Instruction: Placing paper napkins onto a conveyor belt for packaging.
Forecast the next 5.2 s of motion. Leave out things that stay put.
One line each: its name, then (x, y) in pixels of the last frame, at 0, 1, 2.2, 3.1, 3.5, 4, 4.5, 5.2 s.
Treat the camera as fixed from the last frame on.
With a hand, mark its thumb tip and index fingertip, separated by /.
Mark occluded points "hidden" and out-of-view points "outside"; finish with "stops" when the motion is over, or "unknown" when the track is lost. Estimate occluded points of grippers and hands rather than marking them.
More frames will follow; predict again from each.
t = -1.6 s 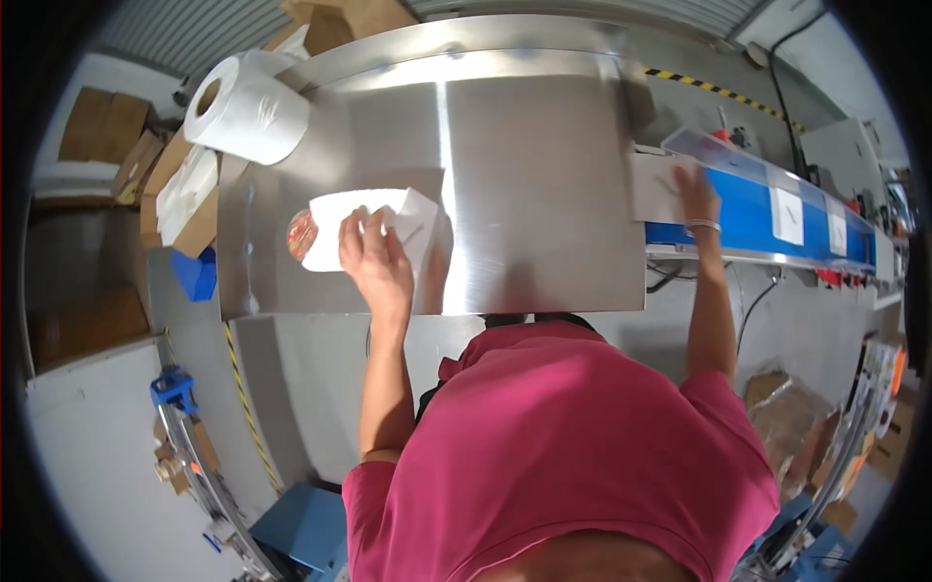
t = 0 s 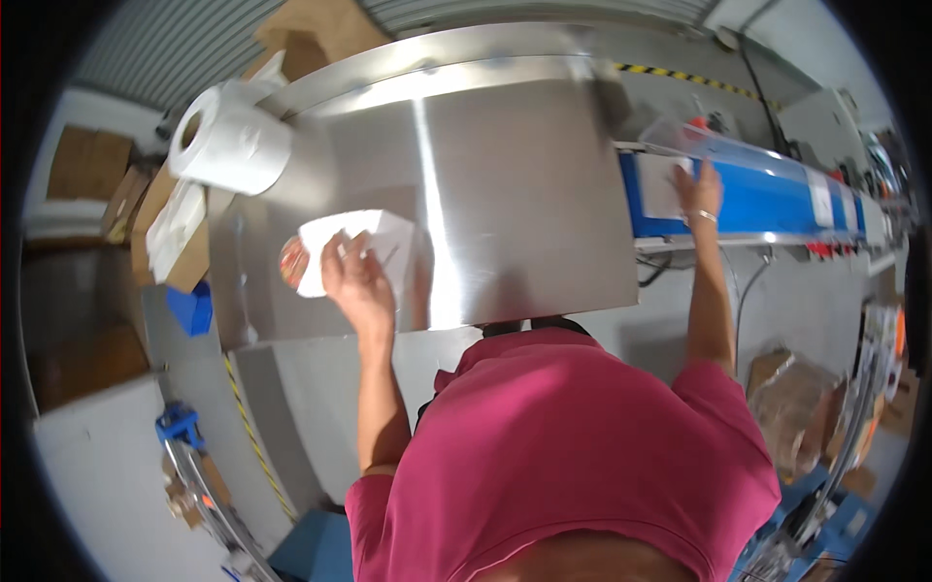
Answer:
stack of white paper napkins: (357, 250) (344, 256) (338, 247) (337, 247) (336, 248) (338, 247) (340, 244) (380, 233)
small bundle of white napkins: (666, 186) (594, 193) (408, 292) (319, 305) (299, 320) (306, 306) (330, 284) (630, 196)
left hand: (362, 259)/(358, 239) (353, 258)/(344, 237) (368, 260)/(359, 252) (380, 264)/(363, 250) (387, 261)/(362, 246) (389, 268)/(368, 249) (386, 268)/(370, 255) (381, 248)/(352, 237)
right hand: (669, 170)/(690, 157) (613, 178)/(615, 170) (430, 251)/(394, 220) (408, 235)/(410, 228) (408, 240)/(407, 233) (404, 248)/(397, 234) (406, 257)/(390, 225) (571, 185)/(569, 177)

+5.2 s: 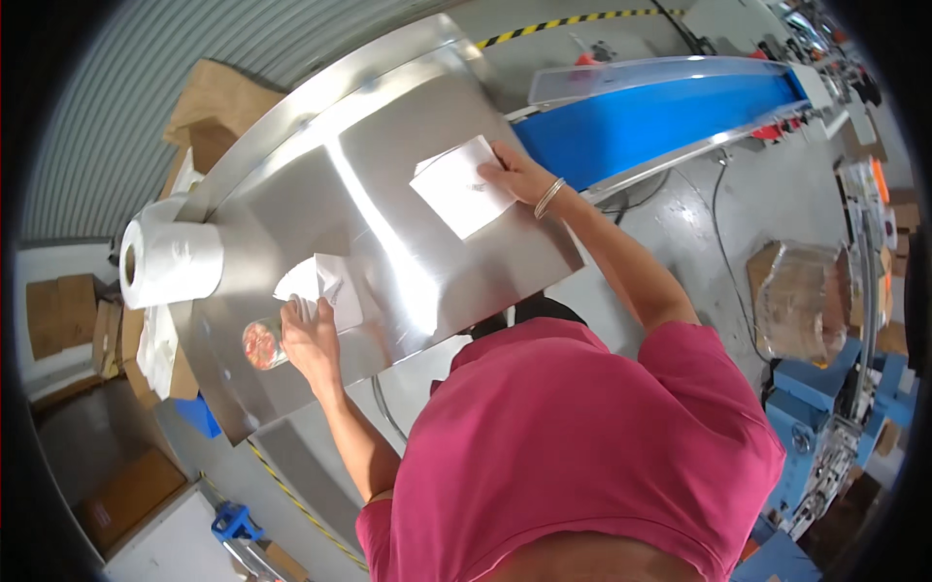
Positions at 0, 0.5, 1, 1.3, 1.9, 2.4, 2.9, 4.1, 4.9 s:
stack of white paper napkins: (320, 288) (562, 181) (635, 160) (508, 191) (478, 202) (475, 201) (465, 200) (526, 173) (612, 155)
small bundle of white napkins: (465, 186) (646, 118) (703, 98) (789, 77) (789, 77) (789, 77) hidden hidden hidden
small bundle of white napkins: hidden hidden hidden hidden hidden hidden (505, 203) (730, 99) (730, 99)
small bundle of white napkins: hidden hidden hidden hidden hidden hidden hidden (569, 146) (723, 94)
left hand: (325, 301)/(297, 300) (456, 239)/(418, 225) (451, 247)/(434, 213) (457, 243)/(447, 213) (463, 246)/(457, 214) (461, 249)/(458, 221) (446, 245)/(433, 221) (423, 244)/(424, 223) (545, 155)/(547, 134)
right hand: (481, 173)/(480, 165) (637, 106)/(647, 94) (678, 106)/(691, 125) (562, 158)/(556, 133) (487, 213)/(469, 181) (479, 218)/(464, 197) (513, 186)/(511, 170) (569, 122)/(573, 122) (589, 148)/(574, 138)

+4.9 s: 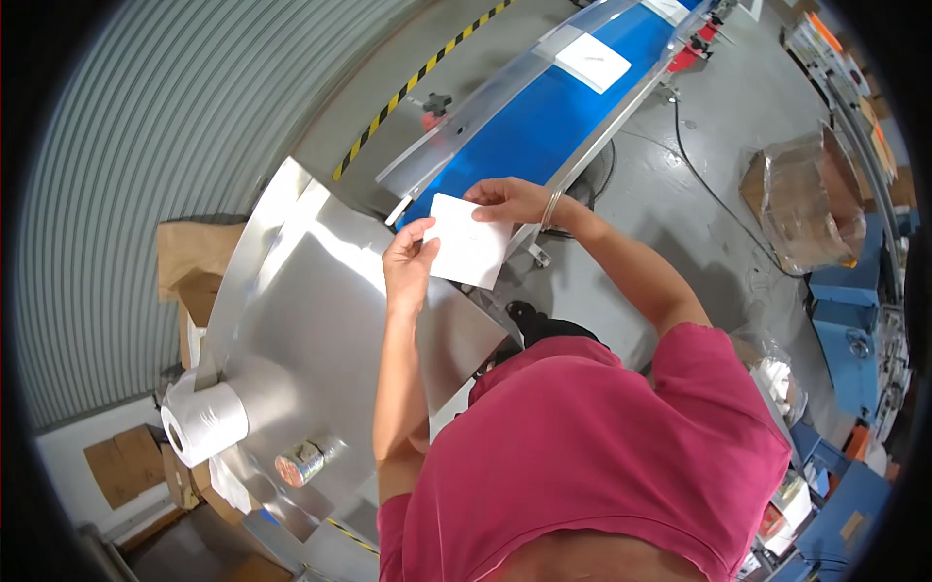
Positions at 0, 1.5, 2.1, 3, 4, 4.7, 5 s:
stack of white paper napkins: (466, 242) (705, 56) hidden hidden hidden hidden hidden
left hand: (435, 244)/(428, 221) (496, 309)/(494, 283) (697, 412)/(709, 390) (720, 435)/(735, 420) (732, 455)/(748, 440) (754, 512)/(770, 504) (757, 511)/(772, 502)
right hand: (472, 213)/(460, 205) (553, 403)/(554, 399) (584, 467)/(582, 464) (596, 482)/(590, 483) (751, 523)/(757, 519) stops

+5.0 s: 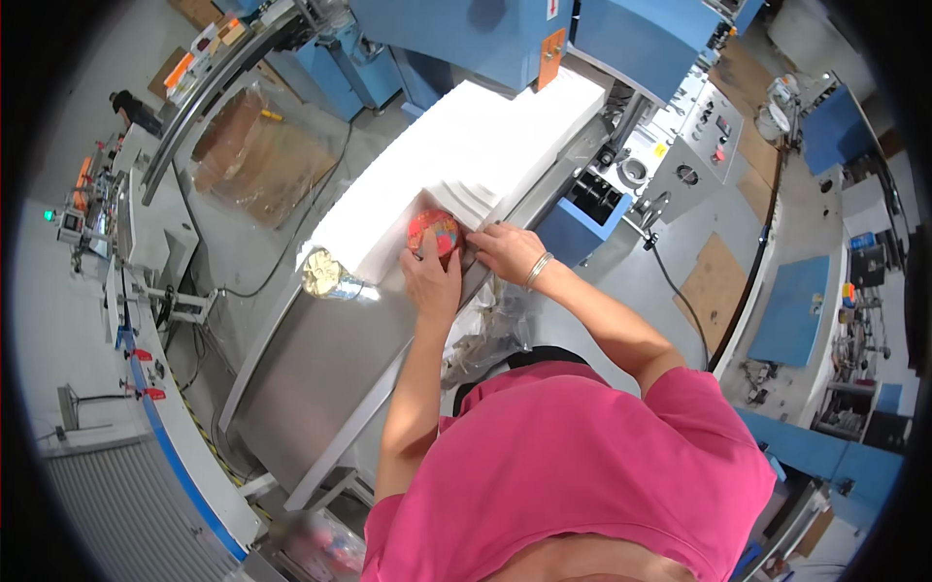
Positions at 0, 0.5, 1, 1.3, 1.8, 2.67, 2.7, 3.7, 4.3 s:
left hand: (457, 254)/(430, 230) (350, 347)/(350, 343) (320, 367)/(321, 363) (315, 358)/(318, 355) (326, 356)/(329, 354) (321, 361)/(326, 362) (320, 362)/(325, 363) stops
right hand: (482, 255)/(472, 240) (414, 326)/(414, 320) (409, 308)/(424, 305) (400, 308)/(420, 304) (400, 308)/(419, 306) (392, 312)/(413, 315) (391, 312)/(413, 316) (378, 306)/(399, 304) (390, 305)/(407, 305)

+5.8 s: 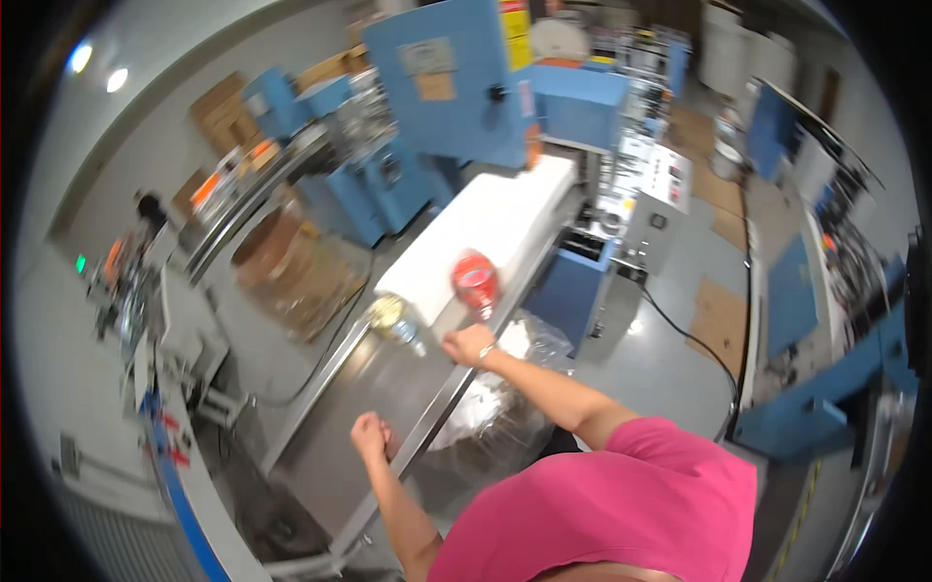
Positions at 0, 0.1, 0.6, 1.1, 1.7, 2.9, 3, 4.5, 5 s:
gold-topped tin can: (393, 319) (393, 319) (393, 319) (393, 319) (393, 319) (393, 319) (393, 319) (392, 298) (409, 331)
left hand: (373, 413)/(378, 414) (373, 413)/(377, 415) (371, 413)/(376, 417) (372, 414)/(376, 418) (370, 415)/(375, 418) (336, 453)/(343, 451) (336, 454)/(344, 453) (384, 322)/(376, 313) (387, 328)/(382, 327)
right hand: (445, 345)/(451, 343) (445, 345)/(452, 344) (444, 346)/(452, 347) (444, 346)/(454, 348) (441, 346)/(453, 350) (446, 382)/(453, 380) (444, 385)/(451, 383) (453, 380)/(456, 375) (499, 345)/(498, 343)

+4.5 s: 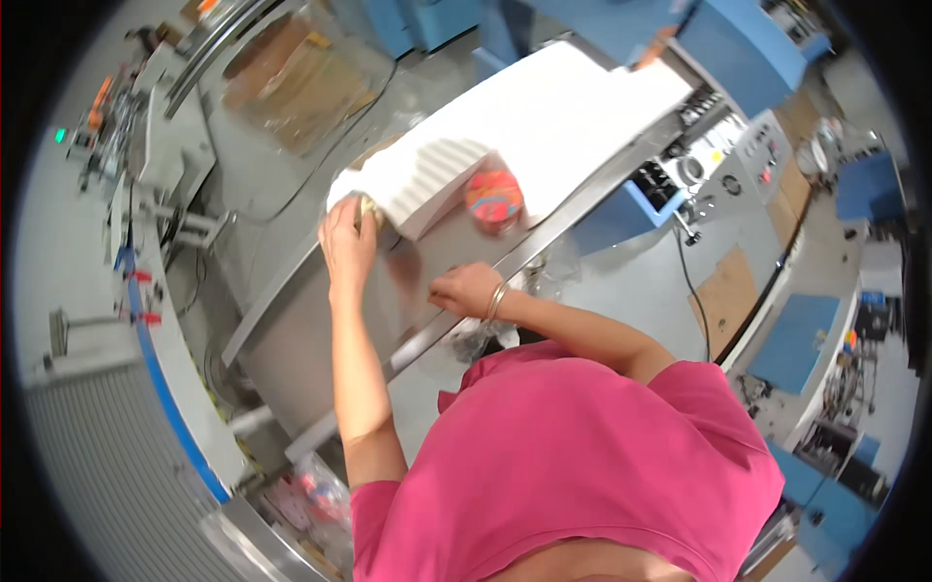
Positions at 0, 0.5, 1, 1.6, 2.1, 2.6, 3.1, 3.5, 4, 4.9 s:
red can: (494, 199) (494, 199) (494, 199) (494, 199) (485, 215) (493, 224) stops
gold-topped tin can: (370, 218) (390, 253) (410, 293) (426, 287) stops
long row of folded white napkins: (454, 134) (454, 134) (454, 134) (474, 132) (471, 134) (473, 125) (467, 140) stops
left hand: (363, 219)/(354, 203) (368, 215)/(363, 208) (385, 240)/(373, 223) (363, 197)/(371, 200) (372, 189)/(365, 197) (394, 183)/(367, 190) (369, 188)/(353, 195) stops
right hand: (435, 305)/(439, 297) (500, 294)/(500, 288) (529, 265)/(523, 261) (548, 126)/(543, 116) (491, 261)/(470, 235) (534, 137)/(524, 120) (553, 56)/(554, 55) (554, 55)/(555, 53) (557, 52)/(557, 54) (549, 55)/(550, 58)

